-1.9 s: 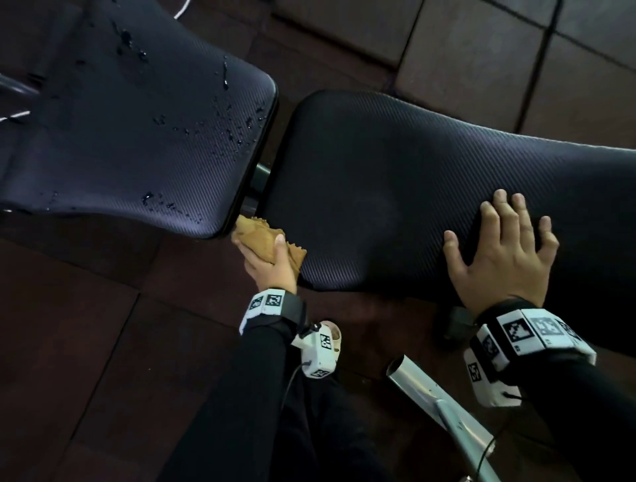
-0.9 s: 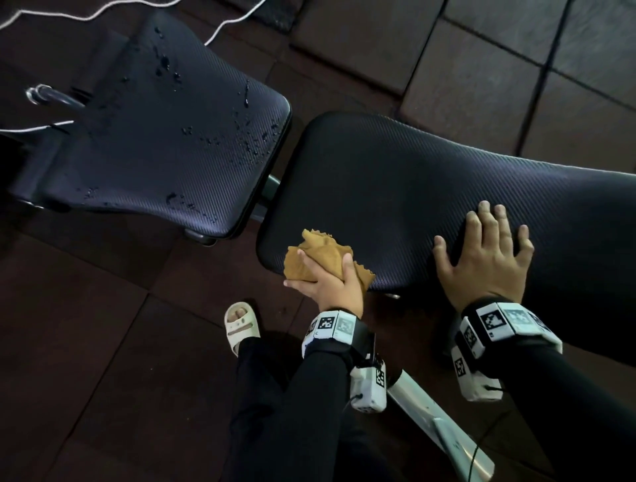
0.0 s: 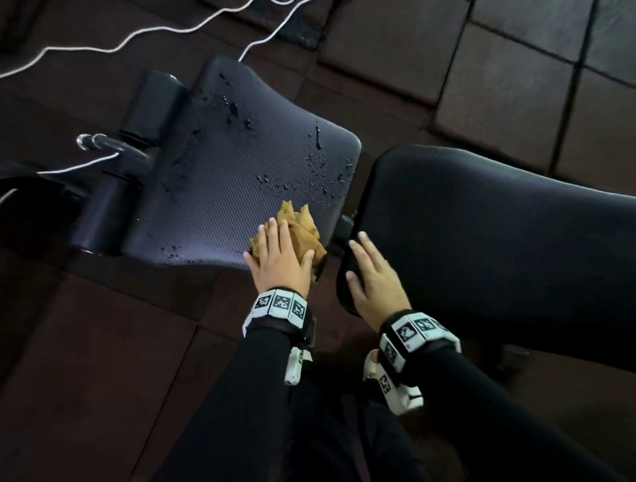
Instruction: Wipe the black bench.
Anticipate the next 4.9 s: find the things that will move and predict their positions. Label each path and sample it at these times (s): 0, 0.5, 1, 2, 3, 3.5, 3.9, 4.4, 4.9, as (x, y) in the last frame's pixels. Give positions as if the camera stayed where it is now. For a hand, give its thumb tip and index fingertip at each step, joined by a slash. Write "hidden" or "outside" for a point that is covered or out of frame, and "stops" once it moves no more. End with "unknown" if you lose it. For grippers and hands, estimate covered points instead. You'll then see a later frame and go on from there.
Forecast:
yellow-brown cleaning cloth: (292, 234) (278, 240) (280, 231) (284, 231) (242, 184) (300, 226) (285, 146) (310, 189) (327, 135)
left hand: (311, 248)/(281, 218) (207, 235)/(192, 209) (199, 228)/(176, 202) (199, 227)/(176, 200) (197, 223)/(177, 199) stops
right hand: (349, 273)/(351, 241) (283, 253)/(300, 214) (277, 244)/(284, 210) (301, 262)/(277, 232) (253, 207)/(236, 183) (317, 245)/(299, 227) (296, 162)/(278, 138) (315, 221)/(301, 192) (330, 156)/(320, 130)

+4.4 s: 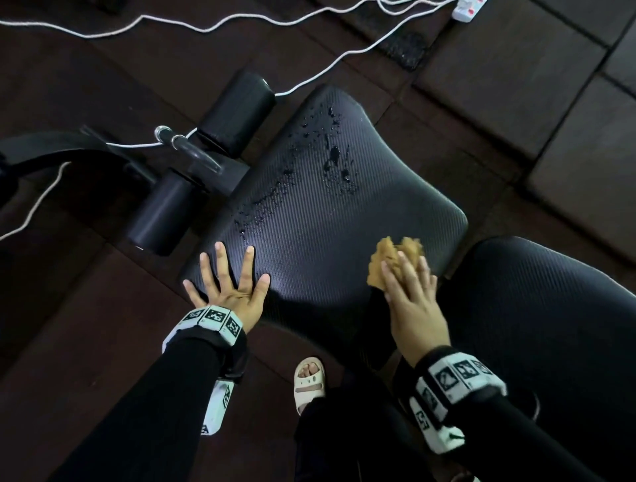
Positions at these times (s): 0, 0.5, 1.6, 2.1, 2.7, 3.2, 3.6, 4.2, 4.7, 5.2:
yellow-brown cleaning cloth: (396, 264) (431, 207) (417, 218) (320, 118) (357, 141) (341, 209) (326, 125) (336, 228) (247, 217) (317, 229)
left hand: (265, 276)/(250, 246) (266, 274)/(249, 245) (266, 274)/(248, 244) (265, 274)/(247, 246) (265, 275)/(246, 246) (265, 275)/(247, 246) (266, 275)/(248, 246) (265, 280)/(247, 247) (207, 290)/(192, 262) (210, 289)/(191, 259)
right hand: (391, 301)/(384, 266) (428, 231)/(424, 199) (407, 235)/(409, 205) (314, 137)/(308, 113) (357, 157)/(350, 129) (356, 232)/(334, 204) (327, 144)/(315, 118) (341, 246)/(336, 211) (258, 242)/(233, 216) (330, 249)/(311, 222)

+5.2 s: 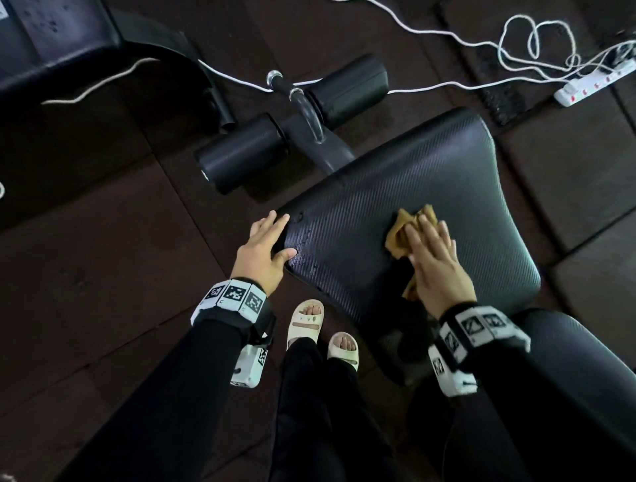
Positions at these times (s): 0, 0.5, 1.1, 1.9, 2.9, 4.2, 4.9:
yellow-brown cleaning cloth: (410, 236) (329, 257) (353, 195) (296, 222) (313, 205) (440, 129) (485, 188)
left hand: (291, 248)/(285, 212) (291, 250)/(284, 212) (288, 248)/(283, 214) (266, 255)/(255, 227) (272, 220)/(263, 217) (267, 218)/(263, 214) (266, 219)/(264, 213)
right hand: (415, 258)/(408, 227) (342, 293)/(317, 253) (361, 226)/(345, 190) (284, 244)/(274, 218) (305, 210)/(293, 191) (434, 146)/(426, 123) (483, 165)/(493, 152)

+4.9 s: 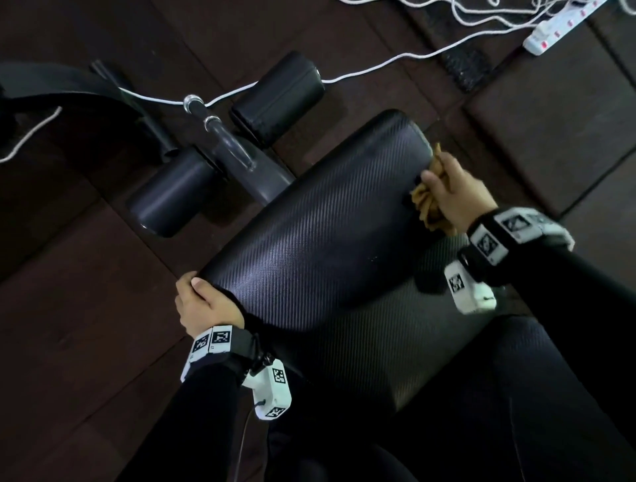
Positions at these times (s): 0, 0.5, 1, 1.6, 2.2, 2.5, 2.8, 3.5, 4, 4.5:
yellow-brown cleaning cloth: (431, 197) (423, 188) (462, 264) (483, 292) (403, 392) (423, 369) (378, 414) (356, 364) (365, 357) (339, 405)
left hand: (191, 283)/(192, 272) (190, 281)/(191, 270) (189, 280)/(190, 272) (187, 279)/(188, 274) (188, 278)/(186, 273) (187, 276)/(186, 274) (189, 274)/(187, 274) (217, 302)/(186, 286) (404, 381)/(371, 340) (345, 398)/(304, 392)
right hand: (423, 174)/(435, 154) (420, 153)/(428, 148) (462, 237)/(460, 231) (487, 272)/(487, 260) (406, 374)/(440, 360) (430, 351)/(457, 342) (383, 397)/(411, 383) (346, 410)/(331, 371) (403, 357)/(408, 313) (403, 358)/(408, 314)

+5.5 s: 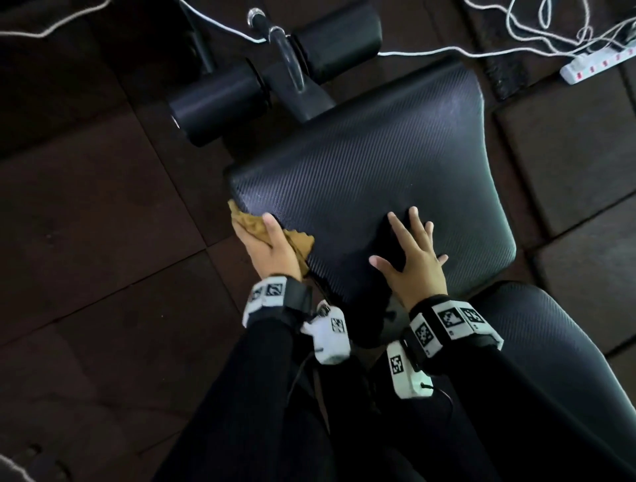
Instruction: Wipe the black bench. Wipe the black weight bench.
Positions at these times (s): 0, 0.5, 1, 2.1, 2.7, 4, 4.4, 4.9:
yellow-brown cleaning cloth: (273, 235) (242, 201) (313, 228) (369, 316) outside hidden hidden hidden
left hand: (264, 214)/(233, 217) (237, 179)/(213, 181) (354, 245)/(331, 212) (403, 326)/(392, 272) outside/(506, 425) unknown
right hand: (373, 255)/(392, 212) (372, 255)/(388, 213) (371, 256)/(388, 212) (491, 356)/(493, 300) outside unknown

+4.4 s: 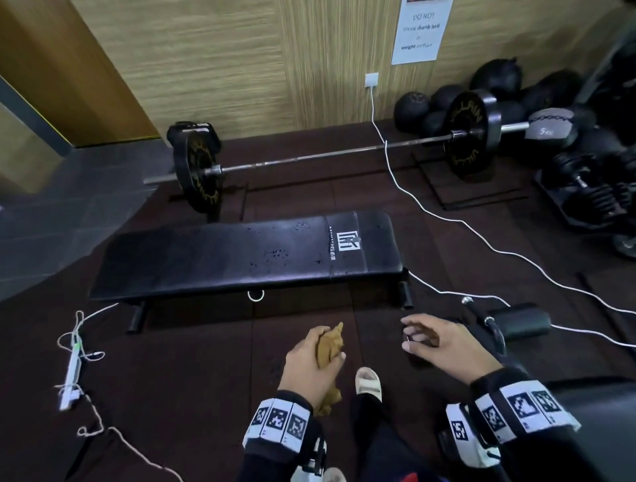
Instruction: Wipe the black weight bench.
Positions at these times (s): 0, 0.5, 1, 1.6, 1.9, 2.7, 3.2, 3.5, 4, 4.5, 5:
yellow-brown cleaning cloth: (329, 355) (355, 266) (354, 251) (343, 261) (345, 255) (348, 258) (361, 259) (369, 250) (394, 265) (357, 271) (381, 269)
left hand: (343, 356)/(335, 332) (366, 272)/(354, 249) (360, 257)/(351, 242) (324, 261)/(328, 251) stops
right hand: (404, 350)/(400, 328) (378, 265)/(372, 263) (357, 256)/(357, 250) (335, 266)/(338, 257) (340, 254)/(340, 244) (343, 259)/(341, 248) (354, 266)/(355, 257) (365, 249)/(365, 238) (396, 255)/(404, 248) (346, 269)/(365, 264) (370, 265)/(387, 260)

